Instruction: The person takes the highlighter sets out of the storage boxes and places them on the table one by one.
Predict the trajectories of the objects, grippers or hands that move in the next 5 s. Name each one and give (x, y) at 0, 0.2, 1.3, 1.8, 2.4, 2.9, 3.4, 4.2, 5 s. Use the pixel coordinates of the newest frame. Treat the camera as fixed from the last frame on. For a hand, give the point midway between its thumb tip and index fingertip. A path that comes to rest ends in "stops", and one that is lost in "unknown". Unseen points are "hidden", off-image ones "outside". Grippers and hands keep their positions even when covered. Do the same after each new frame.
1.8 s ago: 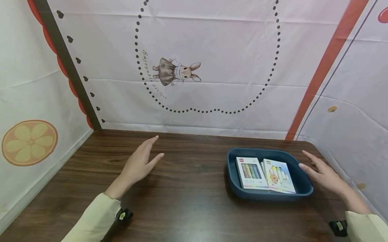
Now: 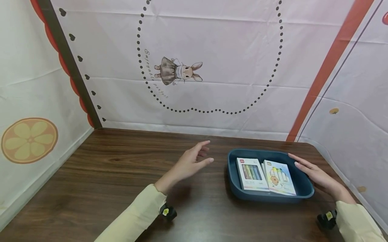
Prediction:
white box of muted-color highlighters: (252, 173) (252, 173) (252, 173) (252, 173) (252, 173) (253, 173) (255, 174) (258, 175) (261, 172)
left hand: (209, 151) (214, 151) (244, 161) (249, 165) (253, 173) (254, 181) (254, 180) (259, 181) (257, 166)

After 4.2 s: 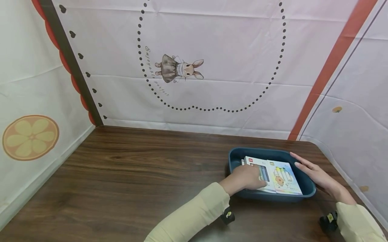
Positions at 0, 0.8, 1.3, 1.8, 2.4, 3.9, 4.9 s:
white box of muted-color highlighters: (259, 173) (262, 171) (263, 170) (262, 170) (263, 166) (244, 156) (219, 145)
left hand: (260, 180) (258, 165) (260, 168) (259, 169) (256, 165) (233, 156) (208, 146)

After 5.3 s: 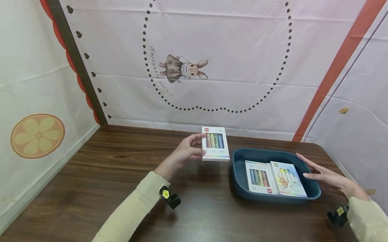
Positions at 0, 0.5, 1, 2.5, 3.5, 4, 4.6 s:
white box of muted-color highlighters: (215, 143) (207, 141) (201, 141) (198, 140) (198, 143) stops
left hand: (204, 144) (196, 143) (190, 142) stops

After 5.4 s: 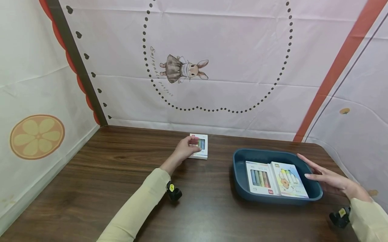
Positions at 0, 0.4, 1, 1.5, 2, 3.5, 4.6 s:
left hand: (198, 144) (207, 143) (219, 144) (228, 146) (237, 151) (259, 160) (270, 167)

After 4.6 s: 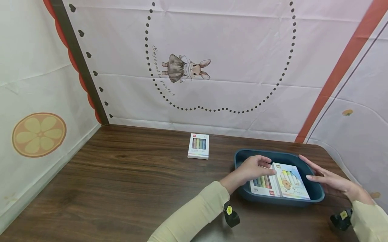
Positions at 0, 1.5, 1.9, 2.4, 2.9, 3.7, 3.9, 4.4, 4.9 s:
left hand: (272, 168) (280, 181) (283, 183) (285, 185) (290, 183) (296, 184) (296, 184) (291, 183) (286, 181)

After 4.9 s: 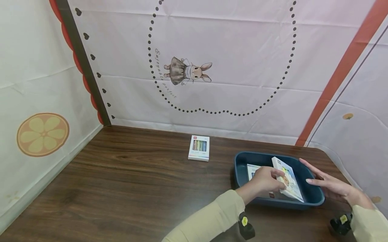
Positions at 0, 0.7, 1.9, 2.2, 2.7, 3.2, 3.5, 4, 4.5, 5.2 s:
highlighter box with cartoon picture: (287, 179) (281, 174) (264, 165) (258, 164) (251, 161) (244, 160) (241, 160) (232, 159) (228, 160) (221, 161)
left hand: (285, 183) (275, 178) (255, 170) (249, 168) (241, 167) (234, 166) (230, 165) (222, 164) (217, 164) (210, 166)

